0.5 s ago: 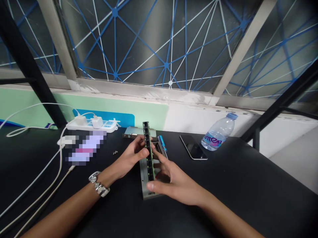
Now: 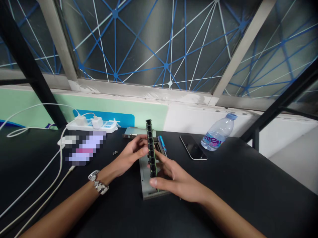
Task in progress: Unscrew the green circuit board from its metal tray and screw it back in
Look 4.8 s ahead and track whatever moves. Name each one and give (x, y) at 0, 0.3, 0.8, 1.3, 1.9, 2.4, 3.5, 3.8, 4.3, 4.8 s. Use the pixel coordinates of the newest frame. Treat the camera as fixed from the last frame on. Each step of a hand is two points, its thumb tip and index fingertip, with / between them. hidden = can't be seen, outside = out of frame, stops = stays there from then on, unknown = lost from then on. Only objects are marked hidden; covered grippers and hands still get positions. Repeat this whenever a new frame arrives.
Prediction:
left hand: (149, 148)/(152, 139) (149, 148)/(152, 138) (150, 148)/(152, 139) (148, 146)/(152, 140) (147, 142)/(150, 138) (142, 135)/(141, 138) (143, 138)/(141, 139) (144, 140)/(142, 140) stops
right hand: (151, 185)/(149, 144) (152, 186)/(149, 144) (153, 202)/(152, 143) (151, 202)/(152, 142) (155, 194)/(148, 147) (158, 182)/(151, 163) (157, 160)/(158, 160) (159, 159)/(156, 150) (160, 167)/(156, 147) (161, 163)/(158, 142)

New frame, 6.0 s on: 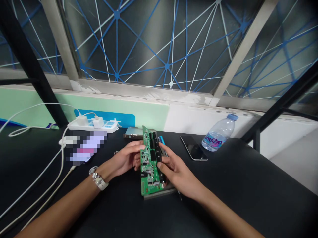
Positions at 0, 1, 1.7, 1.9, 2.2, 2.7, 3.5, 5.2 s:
green circuit board: (152, 161) (154, 163) (155, 160) (154, 161) (155, 160) (153, 161) (148, 166) (149, 154)
right hand: (156, 162)/(157, 143) (163, 156)/(158, 141) (165, 157)/(163, 141) (165, 157)/(163, 141) (165, 157)/(164, 140) (164, 156)/(162, 141) (153, 167)/(149, 147) (158, 166)/(153, 164)

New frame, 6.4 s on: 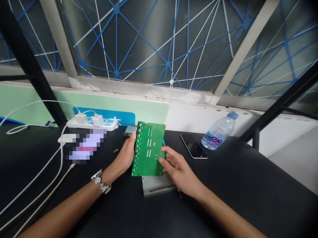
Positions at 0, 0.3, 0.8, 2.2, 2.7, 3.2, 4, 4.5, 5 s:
green circuit board: (149, 149) (152, 143) (150, 165) (148, 163) (152, 153) (151, 156) (148, 156) (151, 159) (149, 162)
left hand: (135, 131)/(148, 136) (138, 132)/(151, 134) (148, 144)/(154, 143) (145, 141)/(148, 137) (137, 137)/(138, 125) unknown
right hand: (158, 157)/(155, 154) (163, 152)/(161, 151) (169, 158)/(161, 159) (149, 185)/(153, 146) (161, 152)/(159, 136) (160, 152)/(168, 156) (150, 170)/(151, 171) (154, 165)/(155, 171) (155, 161)/(153, 171)

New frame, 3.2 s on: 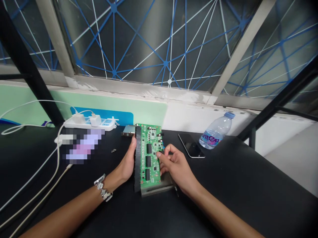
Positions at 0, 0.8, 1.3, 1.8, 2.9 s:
green circuit board: (149, 156) (145, 156) (148, 158) (146, 162) (152, 144)
right hand: (157, 152)/(166, 155) (147, 170)/(148, 171) (151, 164)/(152, 170) (152, 161)/(150, 171) (162, 146)/(162, 154)

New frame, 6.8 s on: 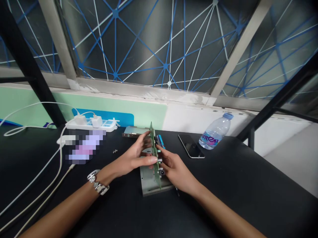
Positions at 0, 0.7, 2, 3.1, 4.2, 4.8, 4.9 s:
green circuit board: (156, 155) (152, 152) (143, 159) (151, 157) (151, 153) (152, 158) (151, 156)
left hand: (156, 157)/(155, 131) (143, 155)/(152, 134) (151, 145)/(155, 151) (150, 143)/(149, 154) (148, 141)/(144, 131) (144, 137)/(149, 130) (141, 133)/(150, 136)
right hand: (154, 162)/(151, 143) (159, 157)/(159, 138) (137, 212)/(150, 148) (147, 181)/(151, 153) (152, 163)/(148, 164) (156, 161)/(153, 147) (156, 158)/(151, 152)

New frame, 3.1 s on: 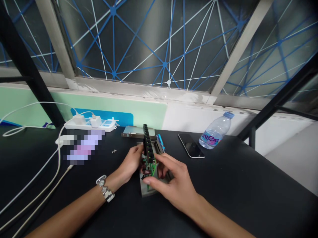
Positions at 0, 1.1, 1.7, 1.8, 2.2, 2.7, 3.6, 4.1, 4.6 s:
green circuit board: (150, 157) (150, 153) (151, 158) (150, 156) (146, 152) (160, 147) (149, 144) (142, 145) (140, 151)
left hand: (149, 143)/(148, 154) (147, 141)/(143, 130) (142, 137)/(148, 129) (139, 133)/(149, 135) (141, 133)/(150, 138) (154, 174)/(157, 142) (144, 144)/(138, 141) (132, 139)/(128, 138) (109, 145)/(125, 142)
right hand: (145, 182)/(150, 153) (150, 163)/(147, 164) (154, 161)/(152, 147) (155, 159)/(150, 152) (151, 170)/(153, 162) (169, 151)/(169, 147) (173, 141)/(169, 155) (164, 156)/(175, 155) (166, 158)/(160, 154)

